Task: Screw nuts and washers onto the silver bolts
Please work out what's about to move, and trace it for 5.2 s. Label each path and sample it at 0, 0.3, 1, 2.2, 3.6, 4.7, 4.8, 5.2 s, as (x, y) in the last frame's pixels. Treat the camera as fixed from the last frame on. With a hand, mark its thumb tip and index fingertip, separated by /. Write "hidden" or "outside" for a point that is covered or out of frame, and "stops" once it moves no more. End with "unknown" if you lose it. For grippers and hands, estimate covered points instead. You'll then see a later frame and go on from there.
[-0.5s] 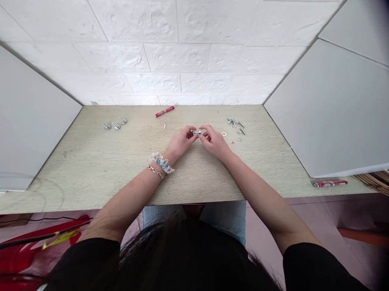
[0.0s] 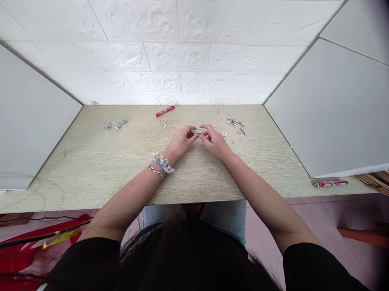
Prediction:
right hand: (201, 136)/(199, 128) (202, 133)/(199, 136) (200, 134)/(199, 132) (200, 136)/(198, 132) (202, 134)/(200, 138) (201, 137)/(199, 137) stops

